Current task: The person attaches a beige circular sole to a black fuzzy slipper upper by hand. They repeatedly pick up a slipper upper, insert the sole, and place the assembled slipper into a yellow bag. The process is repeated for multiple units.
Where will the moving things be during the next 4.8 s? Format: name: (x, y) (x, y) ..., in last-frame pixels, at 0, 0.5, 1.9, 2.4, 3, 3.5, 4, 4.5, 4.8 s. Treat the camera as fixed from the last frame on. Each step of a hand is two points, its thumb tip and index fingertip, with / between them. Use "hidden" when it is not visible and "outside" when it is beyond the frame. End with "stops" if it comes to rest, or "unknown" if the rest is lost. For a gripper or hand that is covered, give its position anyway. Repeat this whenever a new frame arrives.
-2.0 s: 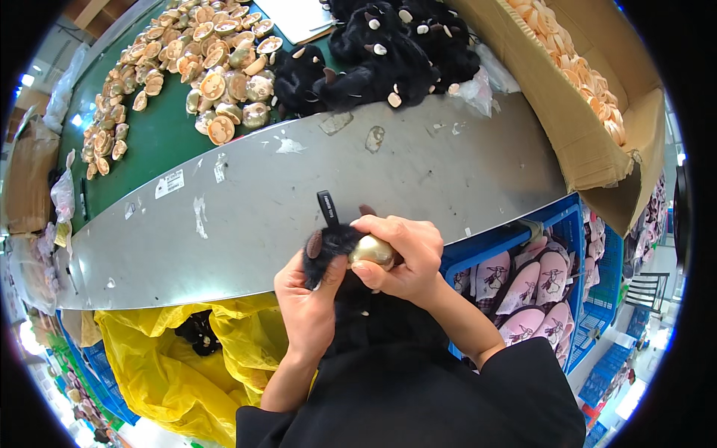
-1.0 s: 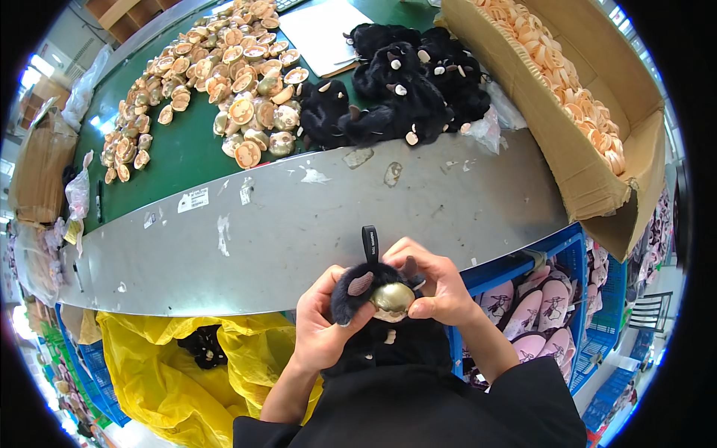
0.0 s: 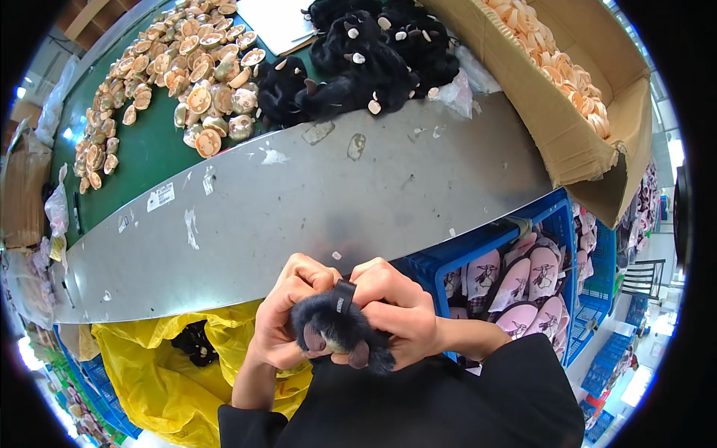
black plush toy with loop strap: (341, 325) (317, 319) (323, 238) (306, 255) (310, 260) (296, 279) (318, 291) (315, 284) (302, 258)
beige round plastic insert: hidden hidden hidden hidden (464, 4) (307, 269) (323, 277) (341, 275) (327, 270)
left hand: (337, 359)/(323, 313) (334, 349)/(295, 326) (308, 256)/(286, 223) (297, 284)/(262, 237) (313, 278)/(294, 252) (333, 273)/(314, 261) (350, 276)/(326, 257) (334, 279)/(286, 254) (303, 258)/(279, 244)
right hand: (351, 337)/(354, 323) (317, 337)/(333, 319) (442, 156)/(435, 124) (490, 17)/(504, 24) outside (285, 221)/(314, 230) (304, 228)/(310, 234) (328, 213)/(339, 256) (304, 292)/(330, 256)

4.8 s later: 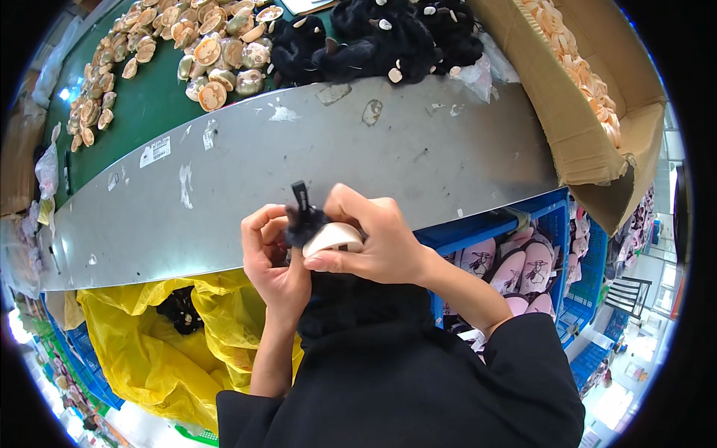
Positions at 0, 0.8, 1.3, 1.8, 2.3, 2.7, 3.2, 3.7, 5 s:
black plush toy with loop strap: (305, 226) (330, 220) (317, 233) (318, 225) (345, 211) (344, 191) (327, 222) (174, 320) hidden
beige round plastic insert: (333, 241) (356, 233) hidden hidden hidden hidden hidden hidden hidden
second gold domed plastic face piece: (213, 96) (213, 96) (213, 96) (213, 96) (213, 96) (213, 96) (213, 96) (213, 96) (435, 169)
left hand: (306, 226)/(281, 209) (341, 234)/(326, 244) (329, 237)/(321, 242) (327, 222)/(322, 230) (351, 222)/(346, 221) (349, 215)/(344, 221) (310, 240)/(300, 242) (151, 306)/(154, 313) (314, 81)/(312, 59)
right hand: (306, 263)/(337, 226) (358, 203)/(354, 202) (336, 216)/(326, 218) (328, 200)/(324, 210) (354, 190)/(338, 184) (352, 165)/(341, 152) (353, 156)/(351, 149) (354, 175)/(347, 179) (441, 156)/(432, 148)

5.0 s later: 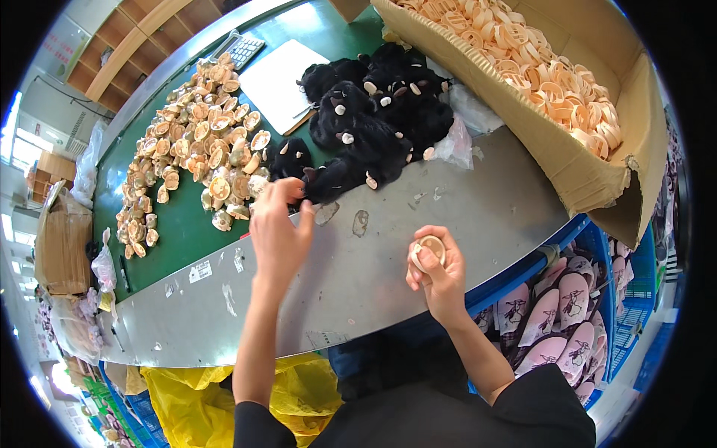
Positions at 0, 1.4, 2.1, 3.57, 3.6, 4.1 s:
second gold domed plastic face piece: (428, 253) (393, 299) (405, 329) (389, 325) (391, 318) (402, 333)
second black plush toy with loop strap: (290, 166) (341, 293) (320, 319) (339, 346) stops
left hand: (304, 204)/(297, 187) (300, 347)/(294, 312) (333, 353)/(314, 310) (366, 363)/(348, 315) (370, 359)/(348, 314) (355, 345)/(354, 323)
right hand: (423, 248)/(417, 238) (352, 302)/(343, 292) (366, 332)/(364, 316) (357, 325)/(368, 311) (358, 324)/(370, 308) (373, 335)/(376, 318)

